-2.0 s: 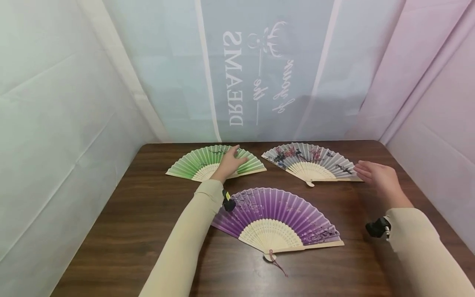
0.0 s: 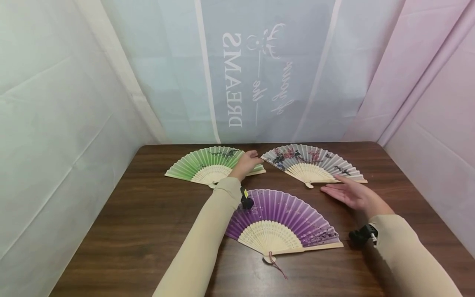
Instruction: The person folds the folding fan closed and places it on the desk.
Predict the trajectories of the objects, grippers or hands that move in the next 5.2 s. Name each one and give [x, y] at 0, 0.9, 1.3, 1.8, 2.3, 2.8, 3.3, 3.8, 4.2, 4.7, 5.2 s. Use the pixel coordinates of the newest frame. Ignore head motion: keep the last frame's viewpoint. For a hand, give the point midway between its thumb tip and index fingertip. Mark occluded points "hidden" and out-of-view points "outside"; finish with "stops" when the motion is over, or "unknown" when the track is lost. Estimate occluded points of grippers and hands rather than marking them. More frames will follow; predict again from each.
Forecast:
white floral folding fan: [311, 164] [311, 164] [312, 164] [312, 164] [311, 165] [307, 160] [308, 159] [301, 157] [294, 158] [290, 158] [285, 158]
left hand: [263, 155] [266, 156] [267, 156] [269, 156] [266, 153] [259, 150] [261, 152] [251, 151] [245, 154] [246, 156] [247, 161]
right hand: [336, 180] [332, 179] [332, 181] [332, 180] [332, 181] [328, 179] [328, 178] [320, 178] [316, 178] [310, 179] [307, 180]

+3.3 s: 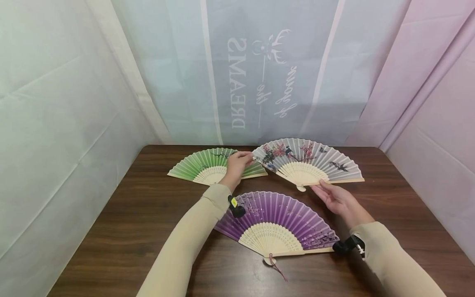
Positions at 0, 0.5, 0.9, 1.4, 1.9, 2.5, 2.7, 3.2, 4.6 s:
white floral folding fan: [304, 162] [296, 161] [290, 161] [285, 161] [281, 162] [280, 164] [280, 164] [278, 165] [277, 168]
left hand: [256, 154] [245, 154] [239, 157] [241, 159] [242, 164] stops
right hand: [324, 182] [316, 182] [312, 182] [306, 183] [303, 185] [303, 185] [302, 185] [301, 186] [295, 187]

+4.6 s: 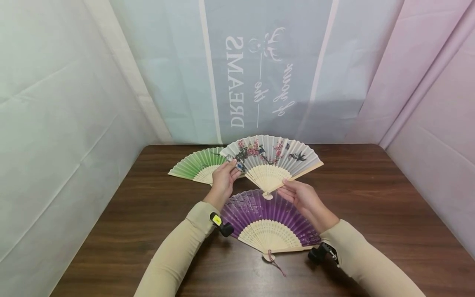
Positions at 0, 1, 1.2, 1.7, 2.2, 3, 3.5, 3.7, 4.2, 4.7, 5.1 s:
right hand: [288, 182] [287, 183] [286, 184] [286, 184] [282, 184] [278, 184] [278, 183] [278, 183] [277, 185] stops

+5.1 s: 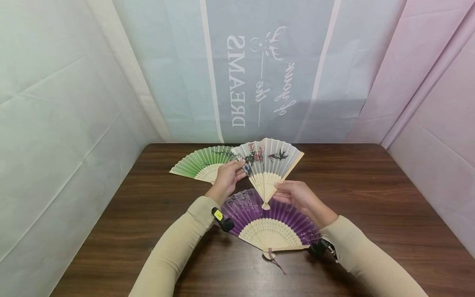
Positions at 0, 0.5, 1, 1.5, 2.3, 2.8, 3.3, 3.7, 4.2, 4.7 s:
left hand: [246, 161] [248, 162] [249, 162] [249, 162] [251, 161] [253, 161] [255, 161] [255, 162] stops
right hand: [279, 188] [278, 189] [277, 190] [276, 191] [274, 192] [273, 193] [272, 193] [272, 193] stops

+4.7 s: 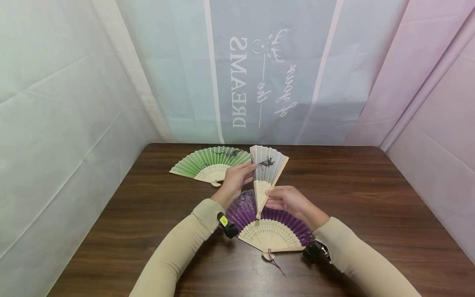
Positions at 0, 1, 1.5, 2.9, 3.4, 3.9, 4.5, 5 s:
white floral folding fan: [264, 178] [264, 180] [265, 180] [261, 184] [260, 184] [259, 184] [261, 182] [272, 171]
left hand: [259, 164] [261, 166] [263, 167] [265, 170] [264, 170] [264, 170] [267, 168] [272, 177]
right hand: [269, 196] [267, 197] [266, 197] [263, 199] [261, 200] [261, 198] [263, 195] [274, 183]

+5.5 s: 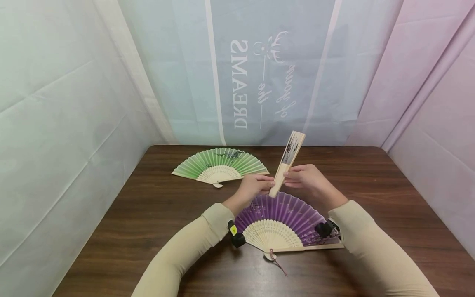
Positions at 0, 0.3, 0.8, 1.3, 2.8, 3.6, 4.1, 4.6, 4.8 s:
white floral folding fan: [286, 163] [291, 162] [299, 164] [302, 168] stops
left hand: [280, 183] [286, 181] [298, 182] [305, 185] [305, 184] [306, 182] [296, 178] [255, 175] [242, 176]
right hand: [289, 174] [295, 171] [305, 176] [309, 184] [312, 182] [313, 185] [319, 181] [325, 183] [323, 188]

